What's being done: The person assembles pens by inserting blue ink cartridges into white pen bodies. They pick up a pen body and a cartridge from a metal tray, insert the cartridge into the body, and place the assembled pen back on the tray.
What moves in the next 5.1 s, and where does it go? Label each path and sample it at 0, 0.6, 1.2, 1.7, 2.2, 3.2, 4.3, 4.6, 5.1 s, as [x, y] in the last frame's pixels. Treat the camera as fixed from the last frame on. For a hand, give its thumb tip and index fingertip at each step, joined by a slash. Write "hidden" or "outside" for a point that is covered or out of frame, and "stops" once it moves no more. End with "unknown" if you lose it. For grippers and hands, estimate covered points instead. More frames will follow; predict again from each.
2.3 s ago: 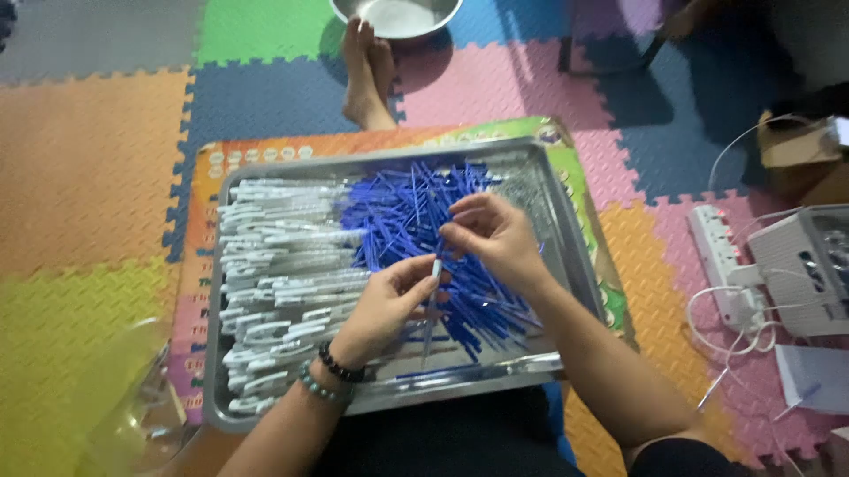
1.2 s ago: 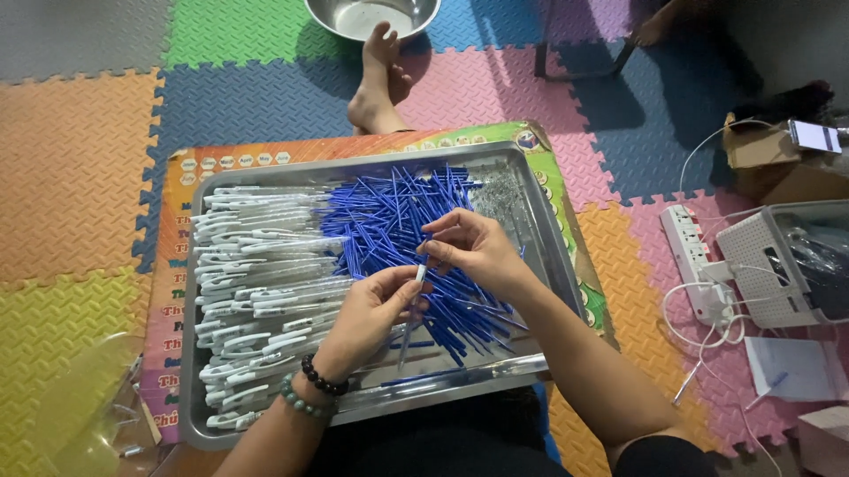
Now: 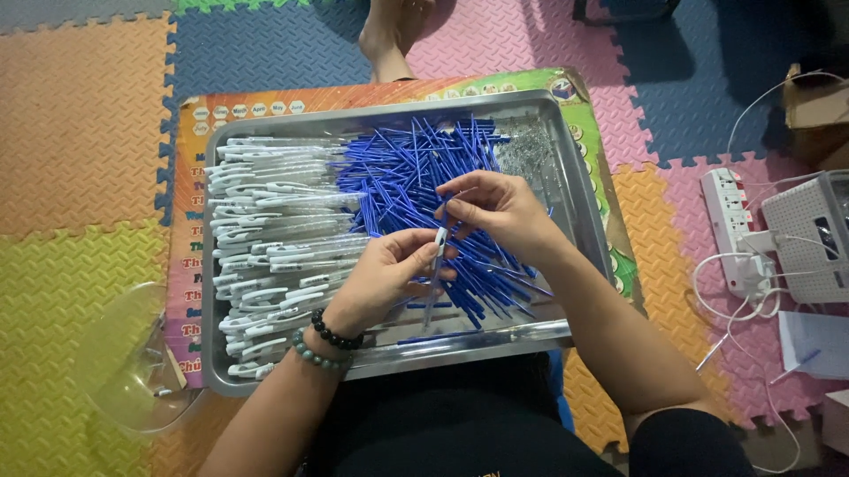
white and clear pen body: [434, 274] [435, 279] [434, 277] [435, 280] [433, 284] [116, 385] hidden hidden hidden
left hand: [437, 246]/[449, 235] [437, 251]/[449, 237] [438, 248]/[449, 234] [437, 246]/[450, 237] [437, 247]/[450, 238] [106, 366]/[96, 352] [270, 276]/[269, 258] [286, 259]/[273, 243] [343, 236]/[341, 223]
right hand: [442, 207]/[438, 191] [447, 207]/[442, 187] [443, 210]/[434, 205] [441, 217]/[435, 221] [437, 225]/[432, 227] [527, 207]/[538, 210] [528, 201]/[520, 185] [530, 185]/[524, 169] [499, 195]/[501, 169]

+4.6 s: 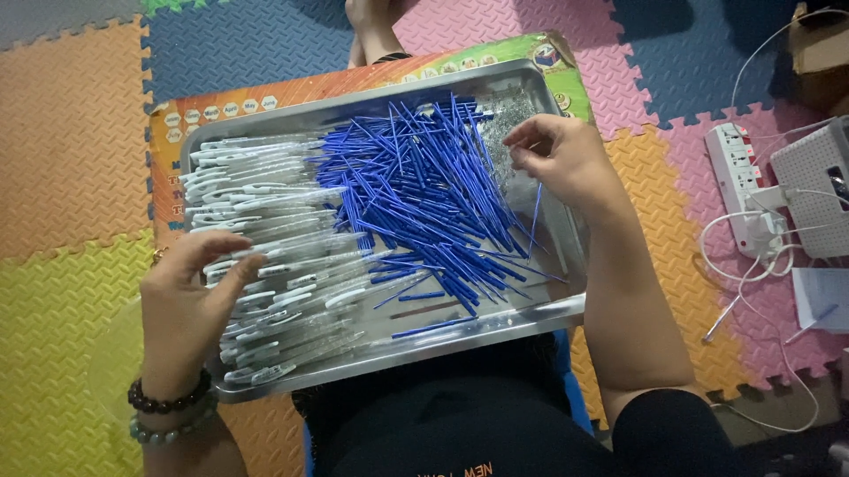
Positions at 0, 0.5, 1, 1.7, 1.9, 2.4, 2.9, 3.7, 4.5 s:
left hand: [265, 256]/[249, 242] [321, 228]/[317, 215] [391, 222]/[388, 204] [422, 211]/[427, 204] [429, 216]/[435, 210] [417, 209]/[419, 198] [419, 217]/[408, 187] [286, 234]/[308, 215] [297, 201]/[298, 178]
right hand: [514, 157]/[506, 140] [481, 171]/[480, 143] [452, 177]/[454, 159] [430, 202]/[433, 192] [426, 205]/[428, 199] [425, 208]/[424, 204] [426, 207]/[427, 207] [434, 179]/[435, 180] [454, 164]/[455, 155]

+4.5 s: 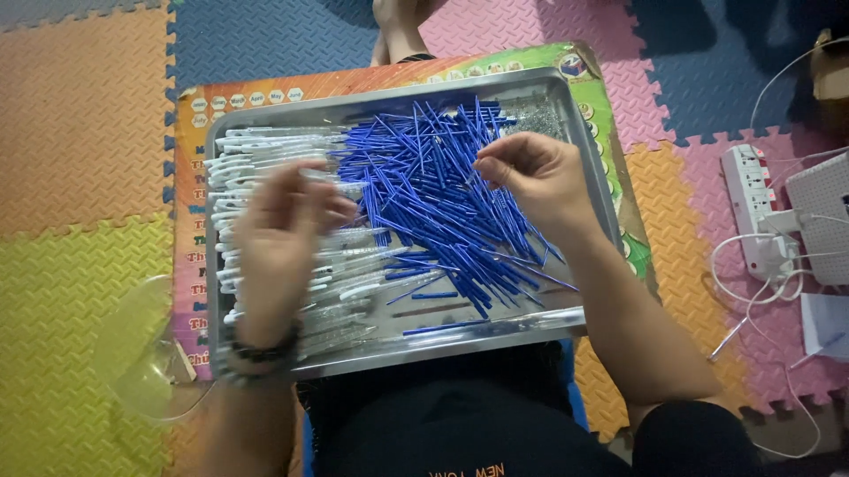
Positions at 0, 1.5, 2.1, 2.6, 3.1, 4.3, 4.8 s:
white and clear pen body: [325, 182] [412, 239] [434, 260] [426, 250] [423, 248] [435, 256] [429, 249]
blue ink cartridge: hidden hidden [451, 187] [430, 203] hidden hidden hidden
left hand: [324, 192]/[327, 170] [418, 233]/[406, 183] [445, 260]/[441, 205] [434, 247]/[429, 189] [431, 242]/[422, 194] [446, 256]/[445, 207] [440, 245]/[444, 205]
right hand: [478, 167]/[480, 158] [436, 206]/[441, 201] [459, 168]/[485, 97] [444, 188]/[435, 187] [477, 206]/[482, 200] [448, 180]/[445, 167] [447, 187]/[448, 178]

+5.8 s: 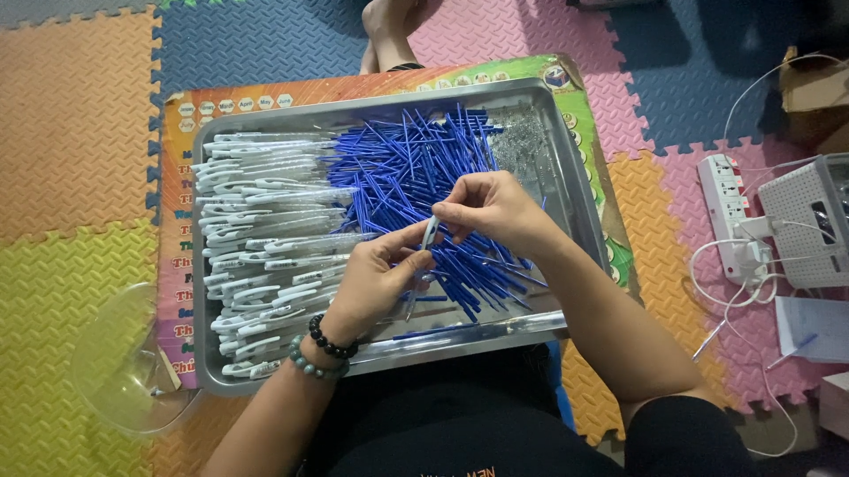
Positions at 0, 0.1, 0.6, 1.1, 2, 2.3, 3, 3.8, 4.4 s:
white and clear pen body: [421, 261] [421, 260] [423, 263] [428, 264] [431, 267] [431, 266] [67, 312] hidden hidden
left hand: [430, 258]/[432, 220] [428, 259]/[432, 221] [430, 262]/[433, 223] [437, 276]/[437, 216] [440, 283]/[438, 225] [437, 280]/[438, 222] [77, 304]/[56, 293] [51, 346]/[14, 335] [275, 275]/[276, 259]
right hand: [431, 212]/[438, 215] [432, 212]/[435, 214] [435, 218]/[446, 221] [440, 199]/[444, 202] [428, 206]/[453, 217] [427, 204]/[455, 215] [504, 168]/[508, 168] [479, 196]/[476, 193] [485, 172]/[481, 160]

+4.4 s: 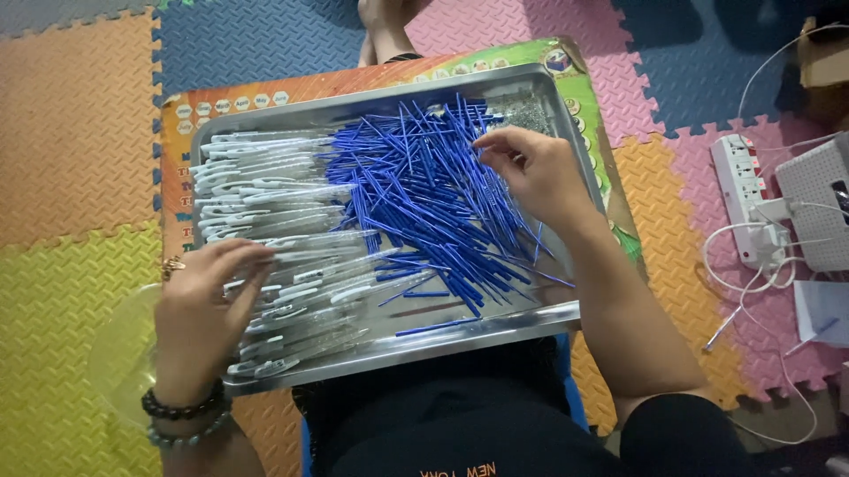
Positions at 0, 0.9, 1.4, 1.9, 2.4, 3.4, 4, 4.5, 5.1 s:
left hand: [271, 269]/[271, 254] [436, 237]/[432, 192] [430, 234]/[422, 185] [427, 235]/[419, 182] [445, 251]/[442, 200] [430, 236]/[424, 188] [444, 246]/[445, 204] stops
right hand: [481, 159]/[476, 147] [428, 190]/[434, 176] [451, 172]/[455, 166] [452, 186]/[459, 184] [449, 167]/[472, 89] [444, 207]/[437, 196] [442, 181]/[447, 154] [439, 180]/[441, 168] [436, 200]/[440, 196]

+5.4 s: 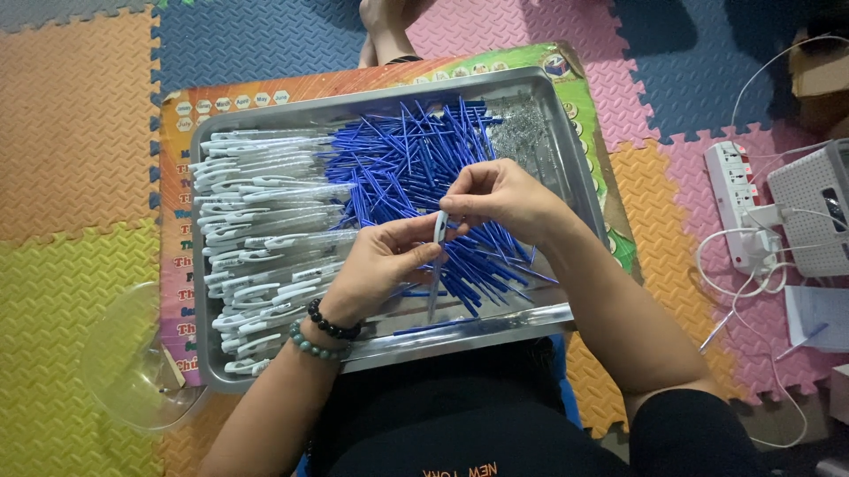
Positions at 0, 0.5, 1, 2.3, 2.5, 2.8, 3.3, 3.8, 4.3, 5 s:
white and clear pen body: [436, 261] [437, 263] [416, 257] hidden hidden hidden hidden hidden hidden hidden
white and clear pen body: hidden hidden hidden hidden hidden [318, 276] [323, 221] [409, 215] [427, 250] [424, 246]
left hand: [447, 249]/[450, 211] [443, 248]/[449, 212] [418, 236]/[411, 183] [249, 286]/[255, 271] [303, 287]/[309, 277] [306, 288]/[305, 274] [308, 245]/[286, 218] [394, 205]/[387, 184] [437, 223]/[430, 196] [435, 224]/[428, 196]
right hand: [437, 209]/[445, 206] [436, 206]/[439, 205] [473, 157]/[476, 151] [510, 180]/[499, 169] [497, 181]/[490, 162] [488, 177]/[483, 154] [491, 184]/[481, 142] [488, 184]/[475, 136] [451, 219]/[430, 161] [433, 212]/[434, 203]

